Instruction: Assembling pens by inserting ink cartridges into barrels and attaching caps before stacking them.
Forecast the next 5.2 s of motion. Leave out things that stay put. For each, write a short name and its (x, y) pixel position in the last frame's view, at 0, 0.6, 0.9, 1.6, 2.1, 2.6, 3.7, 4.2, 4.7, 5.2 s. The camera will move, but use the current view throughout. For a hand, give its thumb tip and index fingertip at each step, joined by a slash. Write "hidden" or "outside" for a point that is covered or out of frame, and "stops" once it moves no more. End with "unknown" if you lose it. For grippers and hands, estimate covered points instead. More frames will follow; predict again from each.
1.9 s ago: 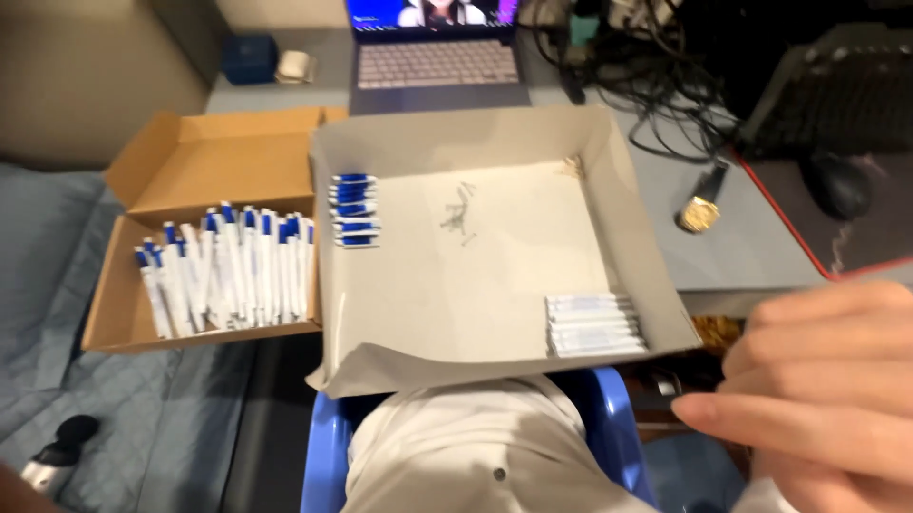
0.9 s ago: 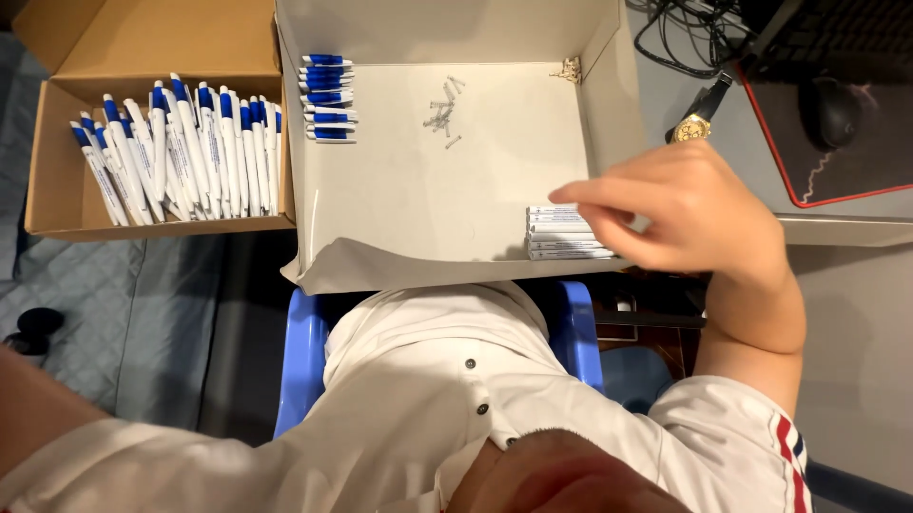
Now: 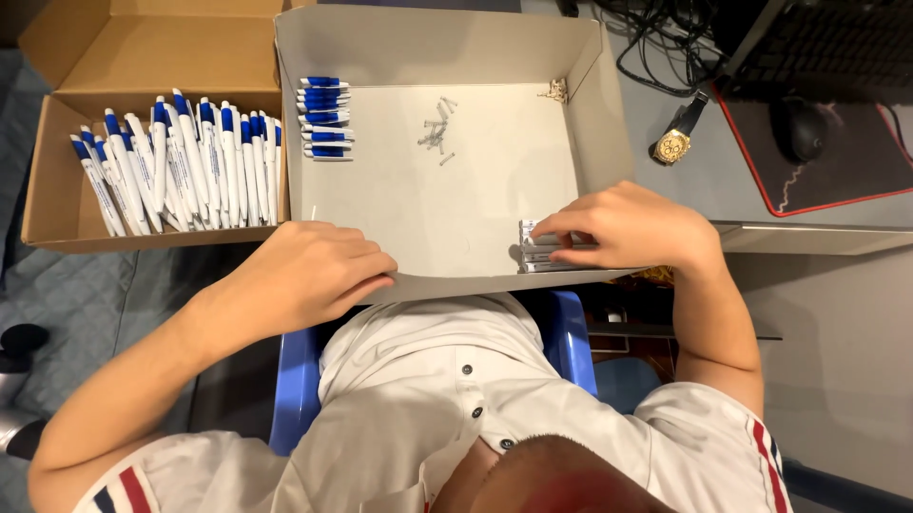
thin white ink cartridge: hidden hidden hidden hidden hidden (408, 267) (518, 205) (516, 185) (503, 199) (496, 196)
left hand: (387, 276)/(373, 280) (397, 230)/(393, 229) (392, 240)/(399, 224) (361, 275)/(366, 278) (352, 273)/(358, 282) (375, 267)/(372, 271) (493, 218)/(485, 219) (480, 196)/(468, 185) (428, 163)/(432, 146) (415, 135)/(427, 140)
right hand: (552, 254)/(548, 239) (546, 228)/(539, 222) (538, 222)/(531, 216) (535, 220)/(527, 215) (535, 222)/(527, 217) (537, 221)/(527, 215) (531, 211)/(517, 196) (524, 195)/(526, 198) (525, 207)/(518, 207) (516, 202)/(512, 200)

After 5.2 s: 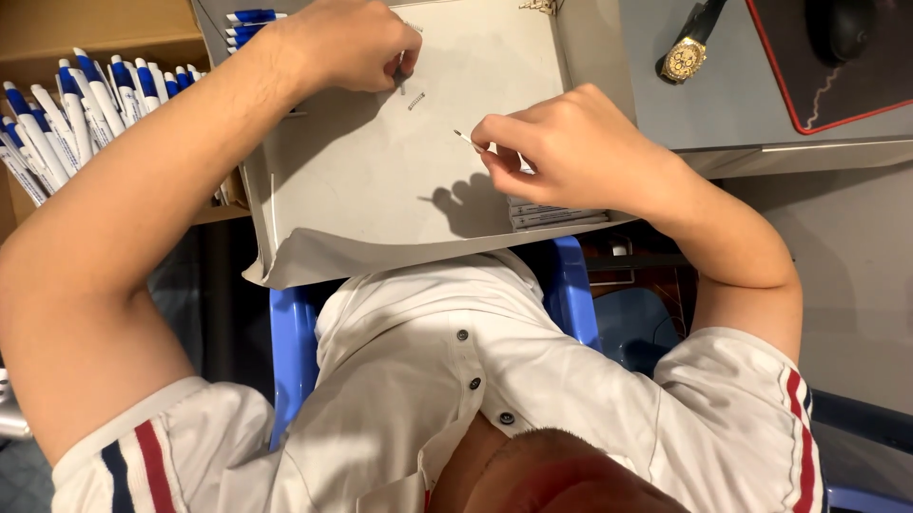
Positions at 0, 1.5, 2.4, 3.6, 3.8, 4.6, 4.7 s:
thin white ink cartridge: (472, 143) (471, 147) (483, 129) (460, 160) (469, 153) (462, 175) (459, 178)
small metal spring: (417, 101) hidden (429, 116) hidden hidden hidden hidden
left hand: (377, 72)/(394, 76) (404, 88)/(409, 96) (416, 107)/(400, 110) (436, 146)/(403, 174) (426, 141)/(406, 167) (441, 191)/(445, 182) (448, 193)/(455, 185)
right hand: (496, 148)/(492, 146) (494, 152)/(490, 152) (509, 131)/(489, 130) (463, 156)/(477, 152) (465, 165)/(468, 145) (483, 159)/(476, 156) (477, 163)/(485, 164)

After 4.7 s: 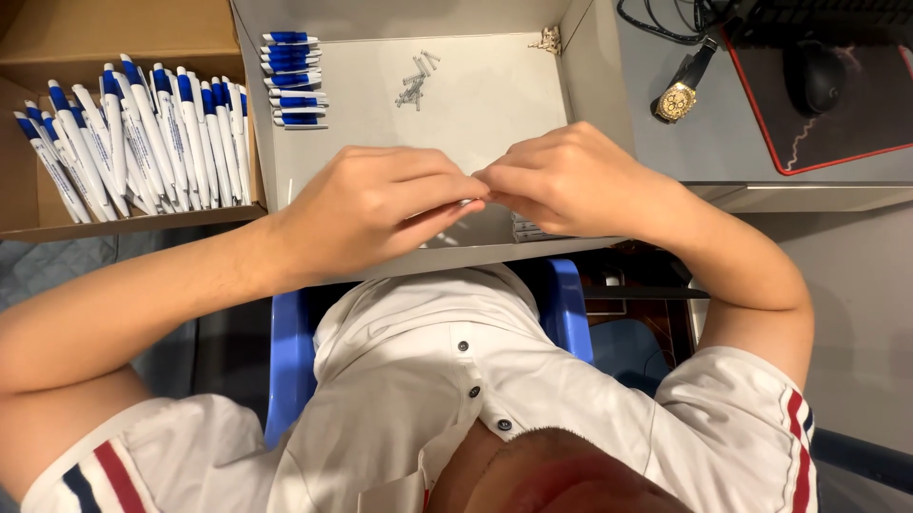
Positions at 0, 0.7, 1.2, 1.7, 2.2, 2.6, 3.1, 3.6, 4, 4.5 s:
thin white ink cartridge: (479, 194) (456, 208) (446, 207) (437, 205) (422, 191) (443, 193) (466, 202) (458, 196) (451, 190) (443, 182)
small metal spring: hidden (462, 208) (452, 207) (443, 205) (440, 188) (460, 190) hidden hidden hidden (457, 181)
white pen barrel: hidden (548, 189) (548, 189) (534, 184) (521, 150) (499, 184) (485, 204) (483, 198) (486, 192) (491, 183)
left hand: (474, 205)/(480, 198) (447, 205)/(429, 204) (437, 205)/(407, 210) (431, 204)/(403, 210) (431, 189)/(419, 182) (443, 188)/(437, 184) (457, 198)/(438, 196) (457, 198)/(436, 192) (456, 190)/(439, 189) (444, 176)/(421, 175)
right hand: (494, 183)/(501, 184) (532, 171)/(531, 163) (539, 186)/(534, 178) (540, 185)/(534, 180) (531, 162)/(524, 142) (523, 186)/(491, 172) (510, 202)/(477, 196) (492, 205)/(470, 191) (489, 204)/(474, 184) (501, 191)/(483, 173)

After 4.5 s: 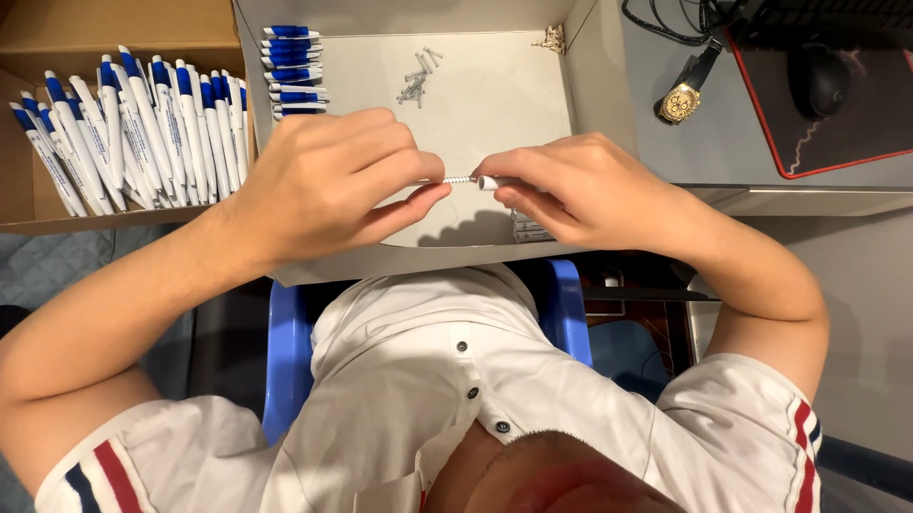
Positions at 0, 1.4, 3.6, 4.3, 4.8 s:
white pen barrel: (494, 182) (493, 209) hidden (461, 211) (459, 206)
left hand: (446, 174)/(423, 173) (467, 196)/(435, 195) (440, 188)/(421, 212) (462, 212)/(440, 211) (462, 214)/(438, 214)
right hand: (503, 191)/(485, 172) (503, 134)/(498, 129) (524, 27)/(524, 24) (496, 179)/(484, 185) (471, 202)/(477, 209)

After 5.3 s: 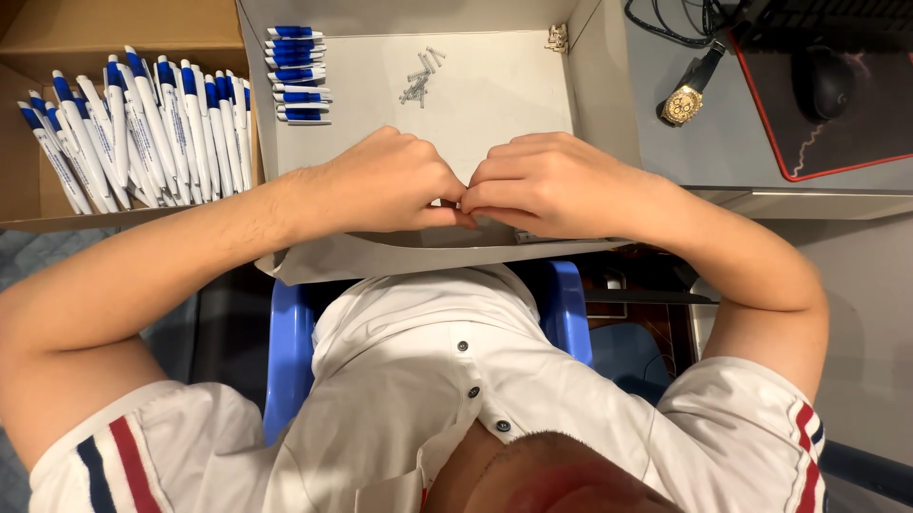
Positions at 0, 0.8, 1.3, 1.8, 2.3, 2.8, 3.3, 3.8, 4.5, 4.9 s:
blue pen cap with white clicker: (302, 114) (302, 114) (302, 114) (302, 114) (302, 114) (322, 127) (319, 136) (354, 138) (409, 217) (470, 212)
left hand: (460, 216)/(449, 217) (470, 228)/(450, 216) (402, 137)/(397, 130) (294, 96)/(311, 100) (287, 96)/(299, 108) (287, 106)/(307, 117) (286, 117)/(301, 127) (333, 144)/(326, 135) (390, 221)/(389, 196) (440, 210)/(455, 200)
right hand: (471, 202)/(479, 208) (470, 206)/(481, 210) (471, 200)/(469, 189) (469, 194)/(473, 188) (472, 203)/(465, 192) (471, 203)/(471, 190) (469, 207)/(477, 186) (483, 195)/(468, 185) (517, 204)/(494, 203) (498, 197)/(487, 194)

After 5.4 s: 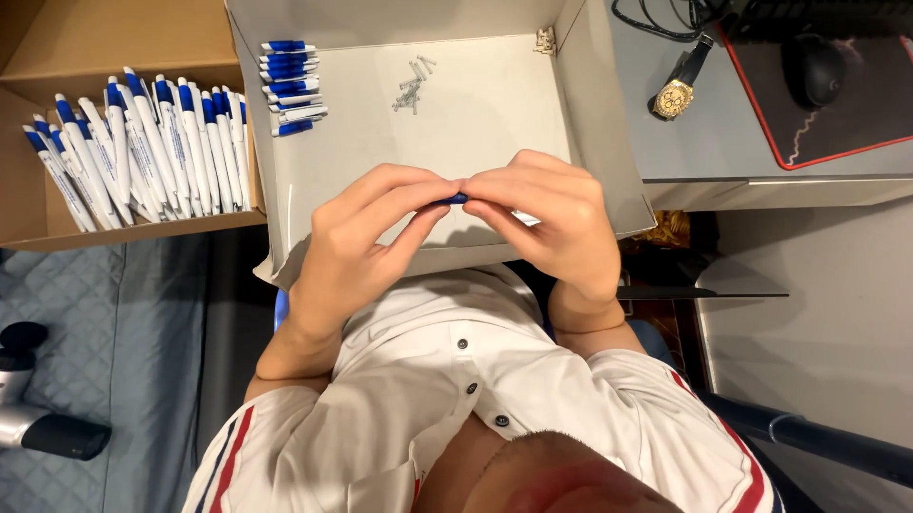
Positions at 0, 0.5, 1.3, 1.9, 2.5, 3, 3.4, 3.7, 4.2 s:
blue pen cap with white clicker: (454, 200) (449, 202) (449, 204) (452, 207) (412, 194) (409, 200) (405, 198) (406, 202) (411, 208)
left hand: (443, 202)/(454, 190) (447, 203)/(463, 193) (451, 205)/(467, 195) (459, 205)/(476, 197) (438, 198)/(441, 182) (428, 202)/(437, 190) (422, 197)/(438, 180) (426, 206)/(438, 184) (431, 210)/(442, 193)
right hand: (465, 199)/(462, 192) (466, 193)/(464, 192) (475, 200)/(469, 185) (472, 198)/(469, 196) (501, 189)/(504, 173) (548, 171)/(539, 173) (542, 183)/(527, 177) (548, 182)/(530, 188) (562, 174)/(561, 219)

